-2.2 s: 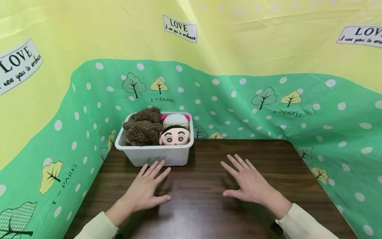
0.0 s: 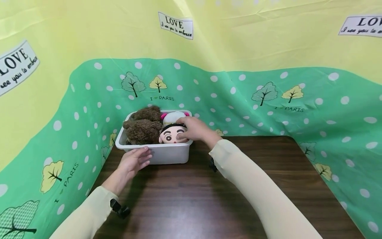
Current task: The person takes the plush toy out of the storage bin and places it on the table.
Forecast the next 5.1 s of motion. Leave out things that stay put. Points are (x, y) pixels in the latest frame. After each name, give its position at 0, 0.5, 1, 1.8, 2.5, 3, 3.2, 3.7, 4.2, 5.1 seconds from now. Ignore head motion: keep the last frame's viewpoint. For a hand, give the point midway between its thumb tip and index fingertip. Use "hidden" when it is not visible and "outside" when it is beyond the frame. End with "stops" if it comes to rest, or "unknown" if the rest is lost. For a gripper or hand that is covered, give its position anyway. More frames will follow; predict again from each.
black-haired boy plush doll: (173, 135) (172, 136) (172, 135) (179, 122) (208, 120) (210, 133) (211, 133) (211, 132) (209, 133) (204, 127)
pink and white panda plush with glasses: (174, 118) (174, 118) (174, 118) (174, 118) (174, 118) (174, 118) (174, 118) (174, 118) (174, 118) (175, 126)
right hand: (181, 130) (179, 131) (180, 127) (193, 108) (221, 107) (221, 122) (223, 122) (224, 120) (225, 119) (184, 114)

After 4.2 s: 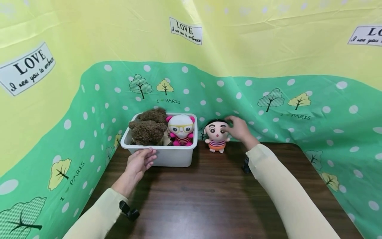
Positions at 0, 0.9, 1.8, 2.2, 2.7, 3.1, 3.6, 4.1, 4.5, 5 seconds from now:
pink and white panda plush with glasses: (181, 129) (181, 128) (181, 131) (180, 131) (182, 127) (184, 118) (212, 111) (240, 123) (249, 132) (246, 136)
right hand: (230, 123) (189, 117) (187, 124) (186, 124) (188, 115) (193, 105) (224, 99) (254, 110) (262, 120) (258, 124)

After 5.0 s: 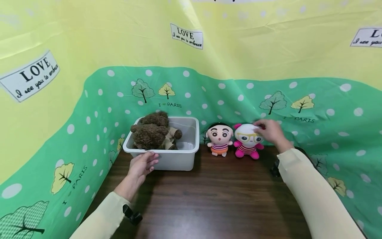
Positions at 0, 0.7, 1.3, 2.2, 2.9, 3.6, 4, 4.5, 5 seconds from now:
brown teddy bear in beige shirt: (152, 137) (152, 137) (152, 137) (152, 137) (149, 136) (149, 136) (147, 136) (149, 134) (155, 125)
right hand: (261, 127) (263, 126) (254, 124) (171, 131) (159, 132) (161, 131) (160, 130) (161, 125) (167, 111)

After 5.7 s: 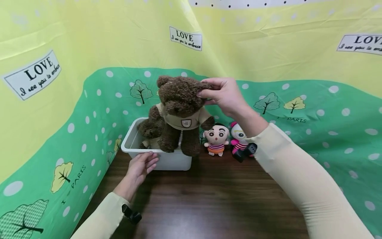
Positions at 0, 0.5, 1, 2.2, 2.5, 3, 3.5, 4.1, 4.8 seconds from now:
brown teddy bear in beige shirt: (182, 116) (217, 134) (220, 155) (220, 161) (220, 161) (221, 160) (223, 146) stops
right hand: (203, 90) (238, 107) (240, 130) (237, 140) (237, 137) (238, 134) (228, 125) (186, 116) (159, 121)

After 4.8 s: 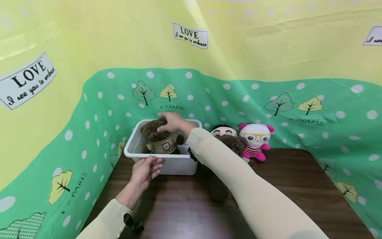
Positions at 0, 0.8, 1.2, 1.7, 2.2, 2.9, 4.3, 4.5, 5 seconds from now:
brown teddy bear in beige shirt: (161, 140) (161, 141) (162, 142) (161, 142) (161, 143) (163, 140) (181, 116) (190, 115) (227, 127)
right hand: (163, 124) (159, 127) (164, 130) (164, 132) (169, 132) (172, 123) (198, 93) (210, 88) (249, 91)

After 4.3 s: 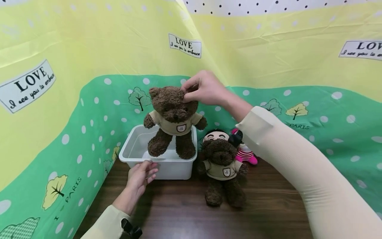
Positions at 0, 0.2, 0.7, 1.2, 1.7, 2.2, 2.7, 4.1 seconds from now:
brown teddy bear in beige shirt: (175, 120) (185, 119) (219, 130) (258, 139) (275, 155) (265, 164) (260, 167) (260, 165)
right hand: (191, 98) (203, 94) (239, 97) (285, 107) (300, 128) (284, 141) (276, 147) (272, 145)

